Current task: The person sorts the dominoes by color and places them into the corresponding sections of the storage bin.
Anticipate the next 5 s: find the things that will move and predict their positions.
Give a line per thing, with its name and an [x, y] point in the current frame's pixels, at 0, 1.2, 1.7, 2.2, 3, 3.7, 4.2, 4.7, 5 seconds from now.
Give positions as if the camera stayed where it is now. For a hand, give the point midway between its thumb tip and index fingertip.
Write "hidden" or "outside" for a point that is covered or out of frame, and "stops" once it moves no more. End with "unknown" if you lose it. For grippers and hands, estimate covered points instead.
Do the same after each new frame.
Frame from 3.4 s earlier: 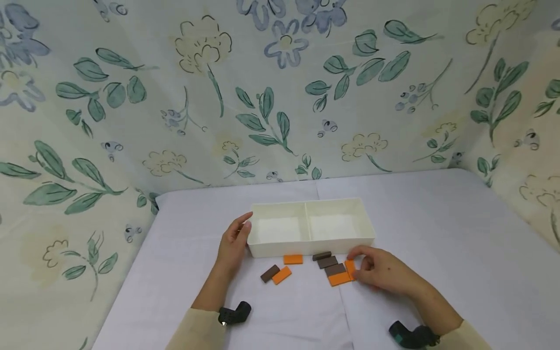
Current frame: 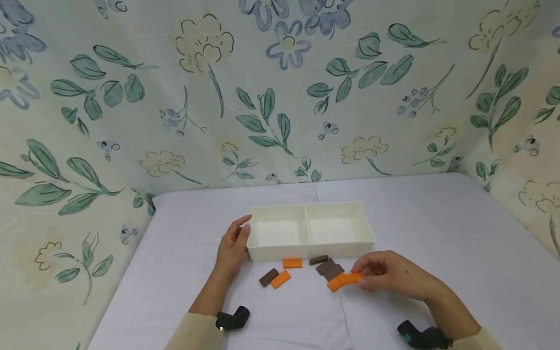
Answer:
orange domino: [350, 278] [275, 222] [262, 224] stops
right hand: [360, 280] [284, 225] [271, 225] [269, 224] [272, 224] [269, 212] [286, 218] [326, 259] [344, 275]

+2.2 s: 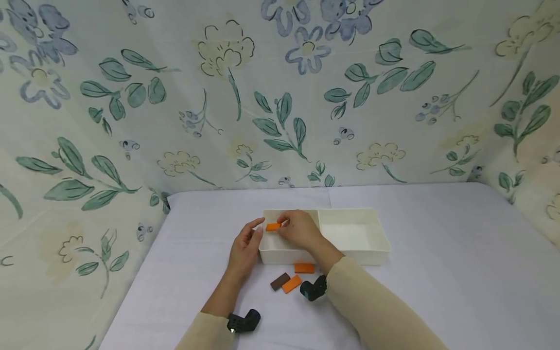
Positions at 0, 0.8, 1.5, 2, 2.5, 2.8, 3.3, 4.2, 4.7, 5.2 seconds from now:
orange domino: [350, 291] [350, 291] [350, 291] [350, 291] [350, 291] [350, 291] [348, 293] [344, 298] [344, 299] [338, 294]
right hand: [282, 228] [285, 227] [282, 215] [299, 222] [340, 266] [358, 283] [359, 287] [359, 298] [361, 303] [352, 298]

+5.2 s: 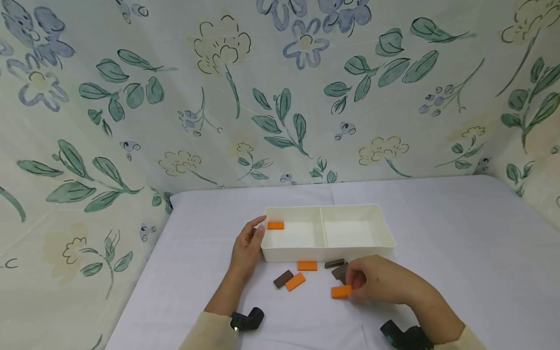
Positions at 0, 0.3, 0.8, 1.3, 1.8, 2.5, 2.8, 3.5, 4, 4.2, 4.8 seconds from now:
orange domino: [341, 292] [339, 286] [334, 272] [333, 252] [335, 249] [331, 244] [321, 243] [288, 230] [278, 235] stops
right hand: [355, 296] [353, 290] [346, 278] [346, 258] [347, 254] [342, 248] [333, 245] [299, 234] [286, 236] stops

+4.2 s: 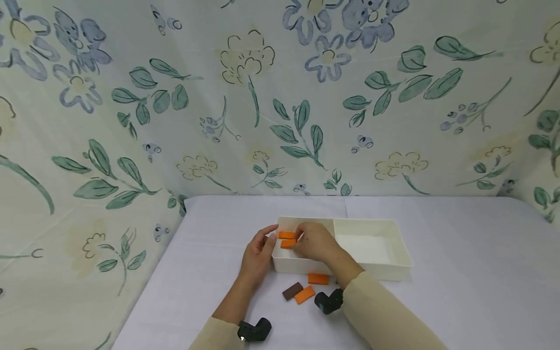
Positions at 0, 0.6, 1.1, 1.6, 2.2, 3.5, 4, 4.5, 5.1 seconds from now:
orange domino: [318, 279] [318, 279] [318, 279] [318, 279] [319, 288] [320, 289] [321, 283] [316, 268] [305, 241]
right hand: [298, 245] [296, 243] [290, 232] [312, 285] [325, 297] [329, 295] [327, 287] [323, 272] [313, 244]

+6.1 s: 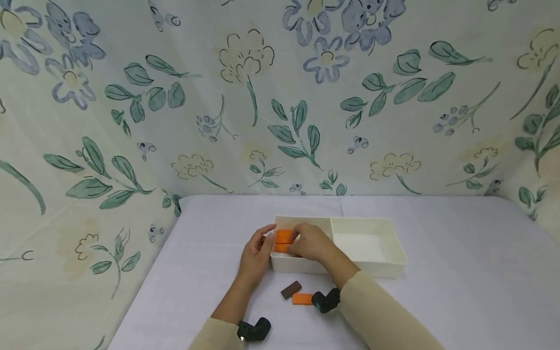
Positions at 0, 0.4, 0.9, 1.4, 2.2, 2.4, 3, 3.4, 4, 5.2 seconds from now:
orange domino: [303, 298] [303, 298] [303, 298] [303, 298] [303, 301] [302, 301] [302, 302] [303, 297] [314, 281] [301, 239]
right hand: [292, 247] [287, 246] [287, 227] [304, 242] [312, 310] [313, 310] [314, 308] [315, 302] [322, 283] [310, 241]

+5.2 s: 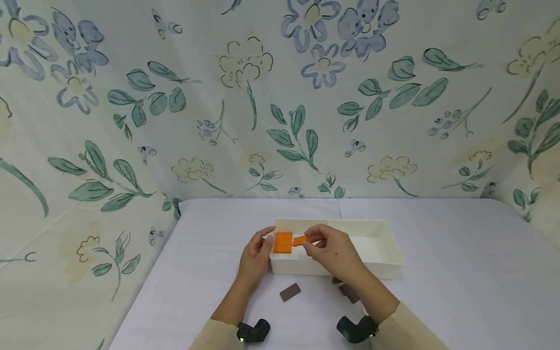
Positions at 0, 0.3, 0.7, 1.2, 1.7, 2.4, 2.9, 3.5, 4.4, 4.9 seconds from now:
orange domino: [300, 240] [293, 242] [288, 252] [281, 254] stops
brown domino: [338, 280] [338, 280] [338, 280] [338, 280] [338, 280] [338, 280] [338, 280] [339, 278] [328, 294] [326, 293]
right hand: [308, 242] [297, 244] [294, 254] [293, 257] [292, 255] [299, 237] [336, 257] [348, 287] [341, 300] [337, 298]

